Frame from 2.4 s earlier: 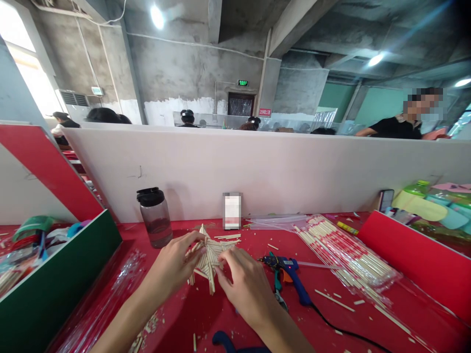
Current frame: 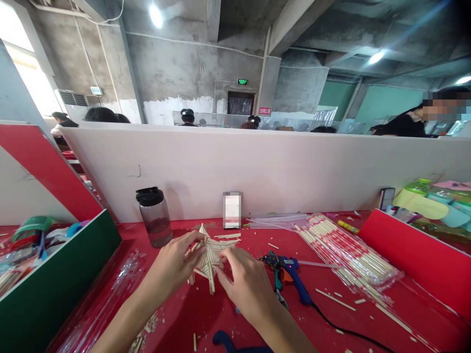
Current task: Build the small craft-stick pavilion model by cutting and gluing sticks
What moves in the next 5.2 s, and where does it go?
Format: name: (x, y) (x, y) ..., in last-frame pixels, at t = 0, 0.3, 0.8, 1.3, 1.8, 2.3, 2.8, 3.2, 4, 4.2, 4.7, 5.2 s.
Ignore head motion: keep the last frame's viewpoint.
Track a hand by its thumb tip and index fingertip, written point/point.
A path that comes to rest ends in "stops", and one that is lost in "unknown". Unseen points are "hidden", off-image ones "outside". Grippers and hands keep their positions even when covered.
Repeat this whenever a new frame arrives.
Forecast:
craft-stick pavilion model: (210, 254) (209, 254) (209, 253) (209, 254) (209, 255) (206, 256) (208, 254) (212, 246) (223, 240) (224, 237) (223, 239) (223, 242)
left hand: (204, 246)/(206, 245) (203, 247)/(205, 245) (203, 247)/(205, 245) (203, 246)/(206, 244) (204, 247)/(209, 243) (179, 259)/(186, 258) (182, 258)/(187, 254) (183, 248)/(188, 245) (187, 228)/(181, 247) (188, 226)/(181, 247) (190, 230)/(180, 251) (191, 230)/(180, 250)
right hand: (219, 267)/(219, 263) (221, 267)/(220, 262) (221, 270)/(218, 263) (223, 270)/(217, 262) (225, 270)/(216, 269) (239, 251)/(234, 247) (238, 249)/(237, 251) (244, 243)/(244, 245) (263, 230)/(264, 243) (262, 229)/(263, 243) (262, 228)/(266, 248) (256, 232)/(264, 250)

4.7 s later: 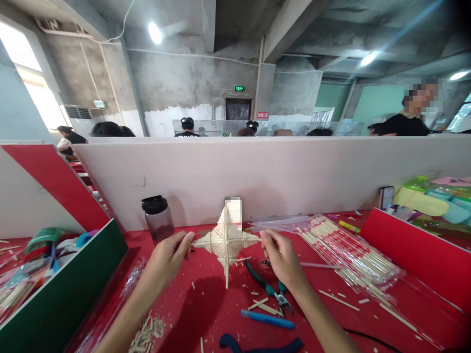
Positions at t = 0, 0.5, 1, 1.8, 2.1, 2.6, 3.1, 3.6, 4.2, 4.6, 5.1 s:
craft-stick pavilion model: (226, 243) (225, 246) (229, 240) (231, 240) (230, 233) (228, 259) (228, 243) (226, 253) (228, 252) (227, 232) (226, 245)
left hand: (194, 235)/(185, 256) (195, 236)/(185, 256) (194, 237)/(193, 242) (194, 238)/(191, 247) (194, 238)/(191, 249) (194, 236)/(186, 256) (196, 237)/(189, 253) (194, 236)/(186, 255) (195, 237)/(186, 255) (196, 237)/(194, 247) (192, 236)/(191, 239)
right hand: (263, 232)/(267, 250) (257, 235)/(265, 252) (261, 236)/(262, 239) (265, 235)/(266, 242) (266, 232)/(267, 243) (261, 233)/(267, 250) (261, 233)/(265, 247) (259, 235)/(265, 249) (261, 233)/(265, 247) (257, 236)/(262, 243) (261, 237)/(264, 240)

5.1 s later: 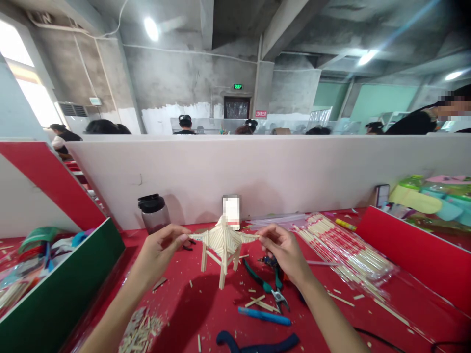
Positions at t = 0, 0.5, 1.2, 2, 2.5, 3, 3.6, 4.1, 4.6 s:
craft-stick pavilion model: (223, 243) (224, 250) (224, 232) (223, 227) (223, 245) (224, 250) (226, 229) (223, 255) (218, 252)
left hand: (189, 235)/(188, 237) (188, 234)/(189, 241) (190, 233)/(188, 250) (192, 235)/(188, 249) (188, 234)/(186, 238) (189, 233)/(188, 241) (188, 234)/(185, 249) (189, 234)/(184, 256) (186, 234)/(179, 252)
right hand: (258, 235)/(261, 237) (259, 233)/(260, 236) (260, 229)/(262, 241) (258, 230)/(259, 237) (259, 233)/(262, 236) (261, 233)/(262, 235) (261, 230)/(263, 237) (257, 232)/(260, 249) (256, 234)/(257, 249)

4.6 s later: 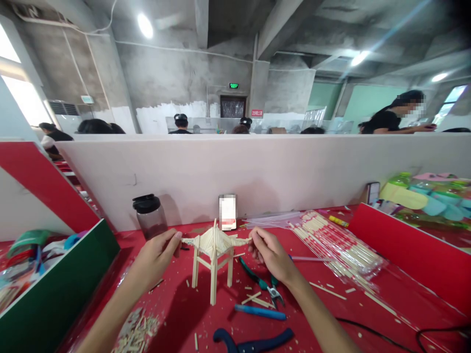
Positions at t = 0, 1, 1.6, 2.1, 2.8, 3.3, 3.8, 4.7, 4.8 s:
craft-stick pavilion model: (214, 251) (214, 262) stops
left hand: (182, 234)/(175, 253) (186, 270)/(175, 284) (189, 274)/(182, 285) (186, 272)/(178, 283) (184, 268)/(176, 279) (185, 268)/(178, 276) (177, 270)/(176, 269) outside/(147, 348) outside/(149, 339)
right hand: (251, 232)/(253, 247) (248, 244)/(246, 249) (252, 247)/(249, 252) (252, 242)/(251, 248) (301, 212)/(301, 223) (292, 219)/(288, 215) (299, 223)/(288, 220) (287, 249)/(279, 246) (287, 249)/(278, 246)

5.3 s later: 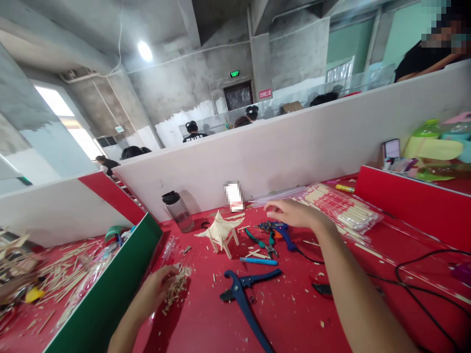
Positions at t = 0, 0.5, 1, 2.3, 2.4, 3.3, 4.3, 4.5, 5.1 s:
short wooden stick piece: hidden hidden (197, 276) (241, 232) (241, 230) (234, 230) (233, 232) (235, 229) (230, 230)
left hand: (178, 277)/(179, 278) (182, 270)/(181, 271) (194, 272)/(192, 273) (237, 231)/(238, 237) (239, 230)/(239, 235) (226, 235)/(232, 238) (227, 228)/(227, 234) (227, 228)/(227, 235) (227, 233)/(231, 236)
right hand: (269, 214)/(266, 213) (270, 240)/(273, 244) (208, 291)/(208, 277) (243, 233)/(241, 235) (245, 233)/(243, 234) (238, 234)/(234, 237) (236, 232)/(235, 230) (237, 230)/(236, 228) (233, 231)/(232, 232)

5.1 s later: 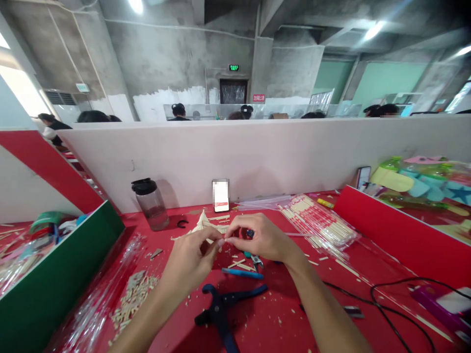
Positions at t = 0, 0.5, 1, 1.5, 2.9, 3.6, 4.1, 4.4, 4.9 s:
short wooden stick piece: (223, 240) (224, 242) (227, 241) (222, 243) (222, 239) (223, 241) (222, 236) (224, 238) (228, 249)
left hand: (218, 242)/(222, 247) (225, 240)/(223, 249) (224, 236)/(223, 246) (222, 239)/(220, 248) (229, 245)/(228, 246) (223, 237)/(218, 248) (219, 237)/(218, 245) (222, 239)/(218, 247) (225, 250)/(220, 259)
right hand: (227, 243)/(225, 243) (230, 243)/(224, 245) (232, 241)/(229, 240) (229, 245)/(225, 247) (222, 242)/(228, 243) (218, 248)/(221, 241) (223, 237)/(220, 238) (221, 241)/(220, 239) (223, 256)/(227, 253)

